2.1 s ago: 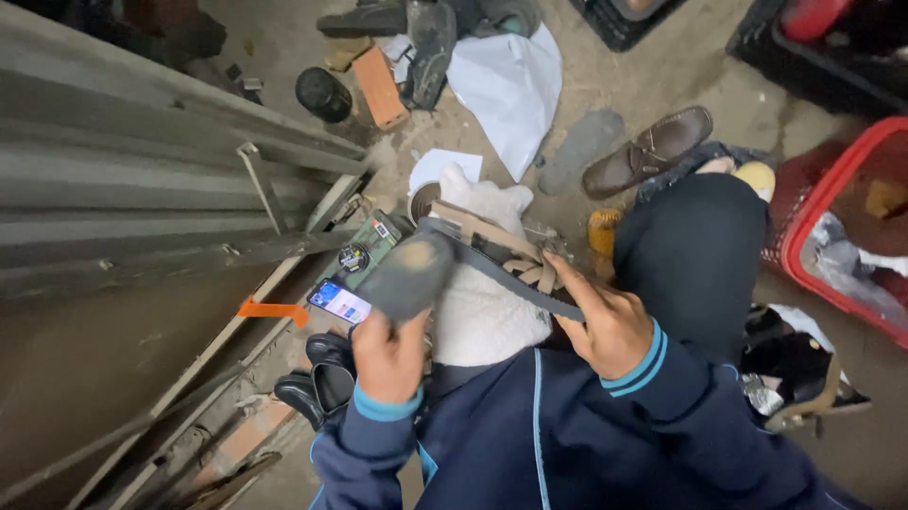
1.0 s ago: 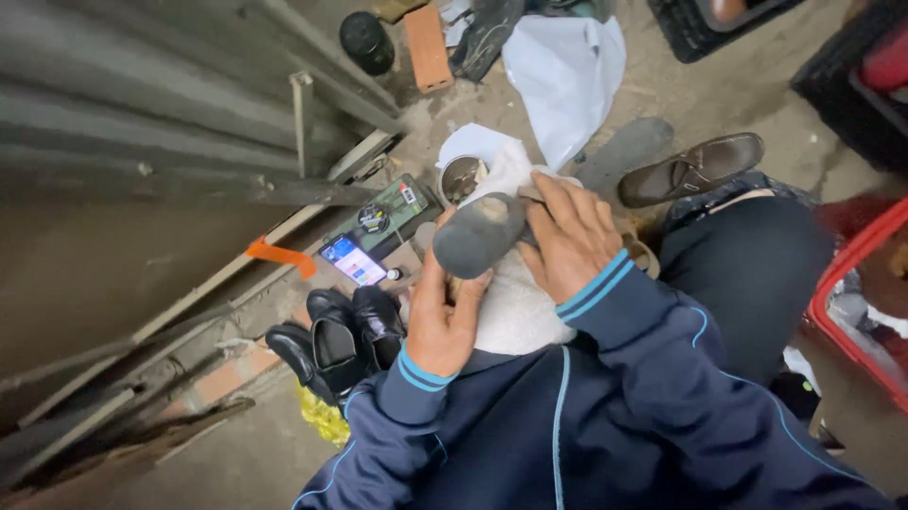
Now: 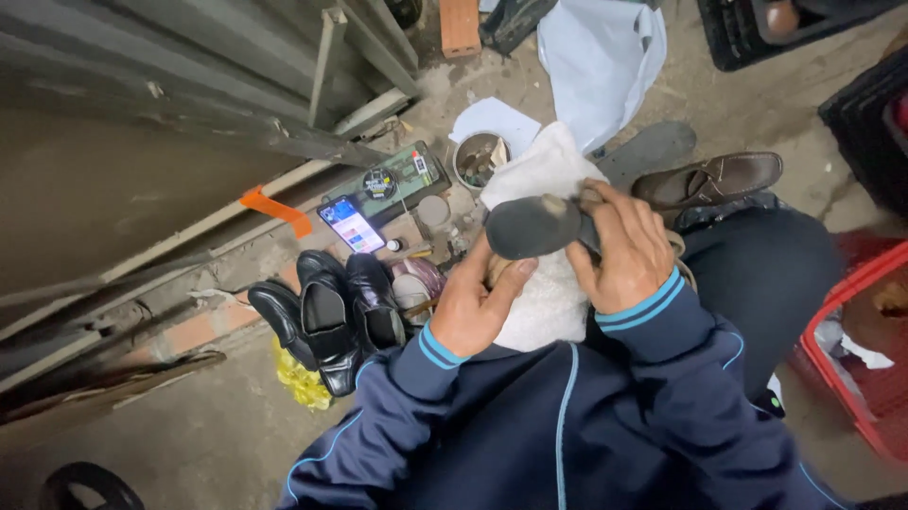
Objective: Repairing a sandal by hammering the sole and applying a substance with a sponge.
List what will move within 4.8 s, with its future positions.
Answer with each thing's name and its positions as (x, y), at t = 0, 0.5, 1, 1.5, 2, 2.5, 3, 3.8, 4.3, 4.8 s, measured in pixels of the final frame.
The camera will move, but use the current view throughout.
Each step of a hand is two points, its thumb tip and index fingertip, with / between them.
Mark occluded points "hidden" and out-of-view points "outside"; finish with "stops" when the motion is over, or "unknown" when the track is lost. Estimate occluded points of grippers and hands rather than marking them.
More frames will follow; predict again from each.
black sandal with tan straps: (589, 231) (583, 240) (591, 243) (581, 238) (589, 233) (589, 236) (579, 237) (542, 185) (550, 194) (557, 184)
rubber mallet with wooden handle: (532, 228) (521, 237) (536, 235) (509, 219) (532, 226) (537, 230) (534, 231) (554, 238) (547, 271) (582, 242)
left hand: (530, 257)/(534, 235) (532, 265)/(500, 206) (539, 267)/(521, 232) (521, 249)/(508, 220) (543, 257)/(530, 232) (539, 261)/(517, 270) (540, 248)/(522, 276) (558, 275)/(532, 209) (560, 314)/(514, 236) (582, 257)/(567, 198)
right hand: (574, 235)/(582, 210) (570, 247)/(579, 223) (575, 247)/(583, 224) (566, 244)/(583, 219) (575, 248)/(587, 214) (571, 245)/(583, 207) (569, 255)/(579, 218) (577, 252)/(578, 202) (580, 260)/(593, 215) (588, 254)/(590, 216)

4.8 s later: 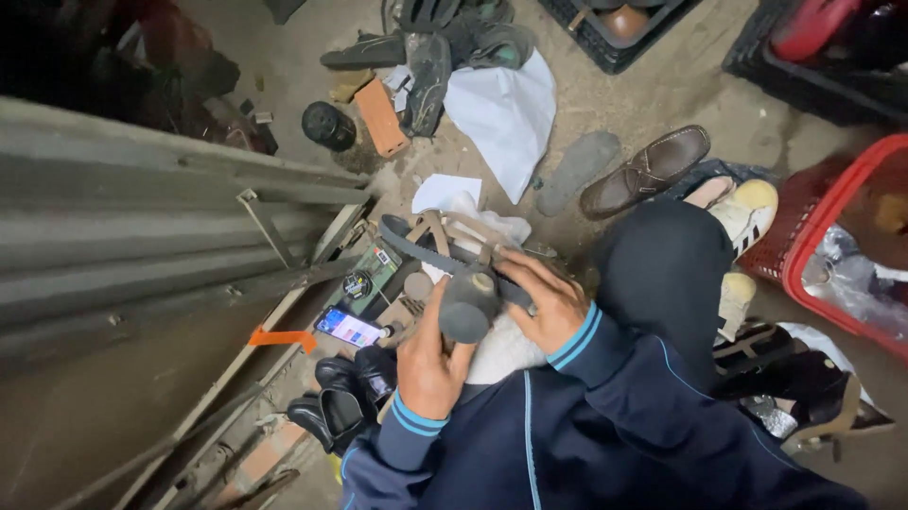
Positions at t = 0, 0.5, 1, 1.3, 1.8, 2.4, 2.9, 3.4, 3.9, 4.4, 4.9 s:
black sandal with tan straps: (457, 252) (459, 246) (461, 255) (457, 260) (467, 273) (501, 290) (514, 278) (490, 288) (484, 292) (486, 294) (481, 286)
rubber mallet with wooden handle: (468, 305) (454, 296) (432, 289) (417, 287) (399, 293) (415, 308) (391, 319) (401, 312) (415, 295) (425, 295) (380, 291)
left hand: (471, 318)/(443, 273) (447, 328)/(423, 277) (424, 329)/(393, 286) (414, 319)/(377, 278) (412, 312)/(394, 283) (426, 336)/(420, 302) (411, 350)/(403, 327) (417, 340)/(411, 315) (426, 323)/(434, 337) (427, 318)/(435, 342) (390, 315)/(392, 311)
right hand: (511, 299)/(494, 268) (500, 298)/(493, 260) (493, 292)/(490, 265) (491, 296)/(486, 266) (511, 311)/(508, 286) (551, 316)/(550, 287) (472, 298)/(456, 265) (488, 305)/(475, 279) (474, 301)/(470, 277) (478, 303)/(470, 281) (463, 295)/(462, 272)

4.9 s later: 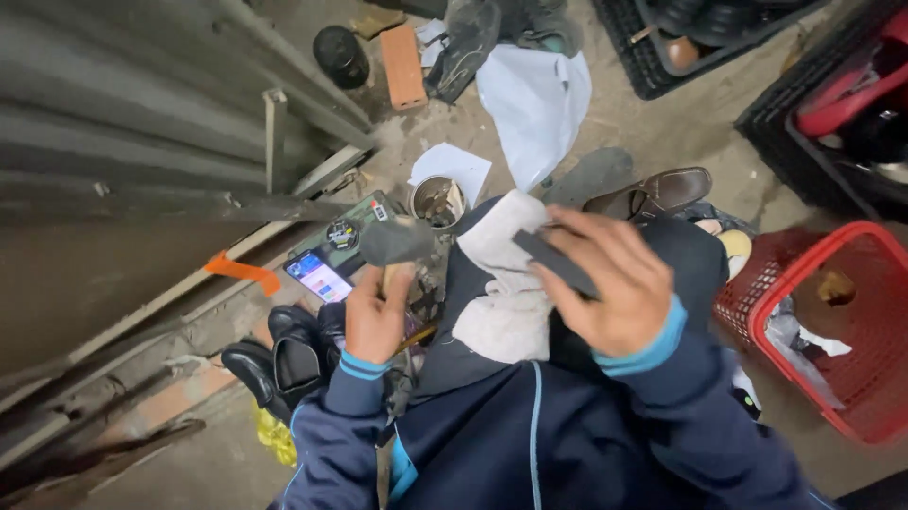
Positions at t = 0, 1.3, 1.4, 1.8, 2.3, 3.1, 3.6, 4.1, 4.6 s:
black sandal with tan straps: (560, 258) (605, 299) (601, 299) (596, 291) (588, 281) (519, 218) (516, 219) (529, 241) (529, 247)
rubber mallet with wooden handle: (396, 244) (440, 179) (439, 197) stops
yellow shoe brush: hidden hidden hidden hidden hidden (503, 229) (544, 293) (463, 208) (504, 283)
left hand: (403, 271)/(400, 268) (431, 235)/(422, 223) (443, 276)/(446, 277) (430, 331)/(431, 316) (445, 330)/(428, 313) (509, 250)/(493, 203) (549, 321)/(555, 277) (467, 227)/(448, 181) (515, 308)/(510, 267)
right hand: (535, 263)/(543, 238) (631, 369)/(654, 345) (626, 366)/(641, 345) (612, 359)/(618, 344) (600, 349)/(614, 320) (538, 269)/(538, 236) (552, 291)/(556, 257) (558, 297)/(559, 266) (562, 302)/(559, 274)

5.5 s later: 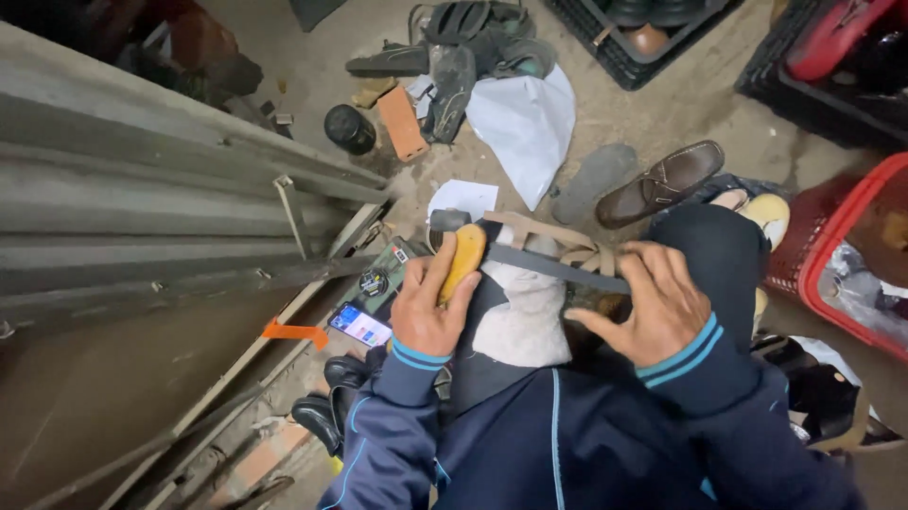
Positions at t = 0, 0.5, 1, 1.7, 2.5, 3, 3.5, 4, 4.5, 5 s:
black sandal with tan straps: (556, 258) (572, 260) (575, 262) (583, 220) (620, 227) (650, 252) (571, 233) (529, 266) (473, 281) (487, 262)
yellow shoe brush: (463, 261) (480, 266) (462, 256) (487, 284) (371, 337) (469, 205) (471, 367) (554, 366) (399, 271) (532, 333)
left hand: (473, 275)/(450, 238) (492, 280)/(465, 239) (471, 270)/(446, 239) (536, 315)/(469, 246) (396, 346)/(367, 334) (476, 232)/(459, 205) (504, 380)/(467, 346) (556, 389)/(545, 350) (380, 275)/(380, 234) (541, 349)/(517, 294)
right hand: (578, 312)/(615, 275) (509, 278)/(514, 228) (497, 277)/(493, 247) (559, 220)/(567, 188) (597, 237)/(613, 199) (625, 273)/(639, 233) (564, 250)/(571, 202) (530, 290)/(527, 245) (487, 307)/(465, 273) (518, 307)/(492, 262)

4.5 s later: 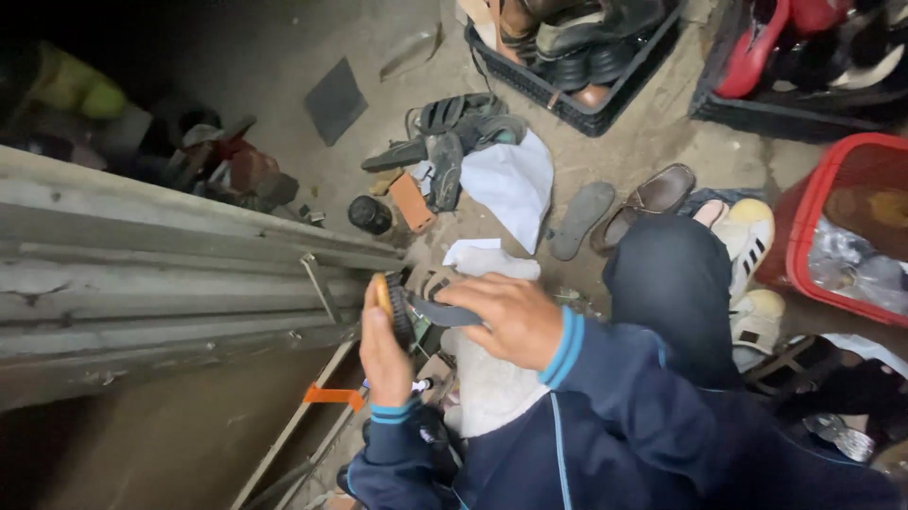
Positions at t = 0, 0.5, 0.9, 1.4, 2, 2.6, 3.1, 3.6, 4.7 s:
black sandal with tan straps: (447, 302) (456, 285) (504, 303) (508, 303) (513, 302) (527, 296) (531, 296) (515, 248) (500, 279)
yellow shoe brush: (390, 305) (495, 335) (460, 304) (490, 332) (470, 335) (444, 331) (453, 314) (473, 303) (474, 304)
left hand: (373, 307)/(374, 278) (506, 349)/(476, 303) (470, 314)/(439, 287) (502, 346)/(476, 308) (481, 348)/(459, 315) (450, 337)/(434, 306) (453, 317)/(438, 289) (479, 317)/(458, 282) (481, 315)/(458, 279)
right hand: (463, 323)/(438, 296) (489, 320)/(458, 284) (546, 327)/(515, 304) (562, 325)/(532, 300) (567, 319)/(540, 300) (586, 310)/(584, 292) (491, 314)/(481, 290) (498, 275)/(480, 264) (544, 296)/(534, 279)

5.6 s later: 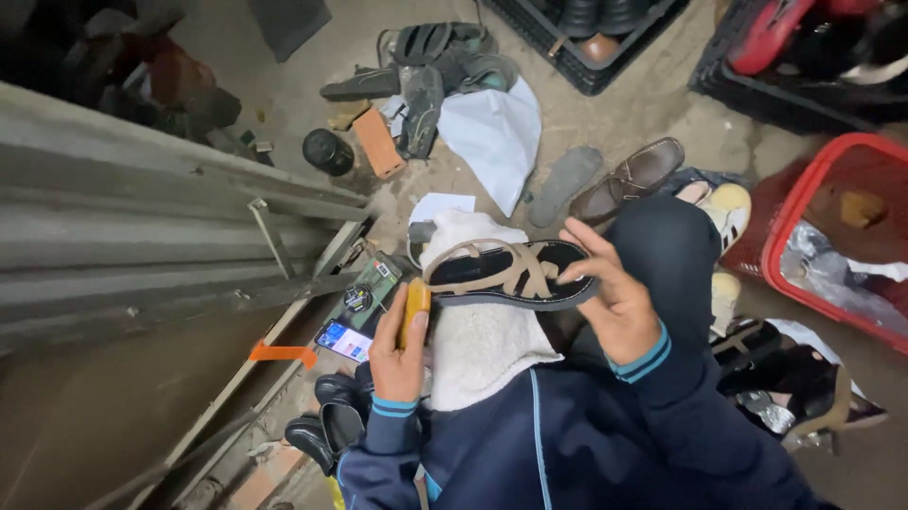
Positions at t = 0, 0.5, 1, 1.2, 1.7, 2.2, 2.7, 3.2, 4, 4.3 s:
black sandal with tan straps: (511, 275) (512, 302) (520, 300) (516, 299) (514, 301) (515, 305) (515, 306) (505, 312) (524, 250) (518, 239)
yellow shoe brush: (416, 309) (444, 308) (456, 288) (437, 281) (460, 309) (504, 311) (469, 305) (467, 317) (502, 330) (520, 273)
left hand: (422, 315)/(403, 285) (449, 319)/(431, 288) (466, 299)/(450, 267) (442, 288)/(424, 261) (476, 321)/(446, 293) (515, 322)/(492, 299) (480, 330)/(443, 292) (476, 339)/(444, 299) (510, 350)/(478, 308) (527, 300)/(498, 260)
right hand: (569, 285)/(562, 285) (559, 280)/(549, 251) (564, 279)/(557, 255) (563, 276)/(557, 254) (561, 275)/(554, 253) (557, 285)/(550, 262) (562, 289)/(547, 269) (555, 288)/(510, 297) (593, 252)/(557, 227) (578, 266)/(559, 230)

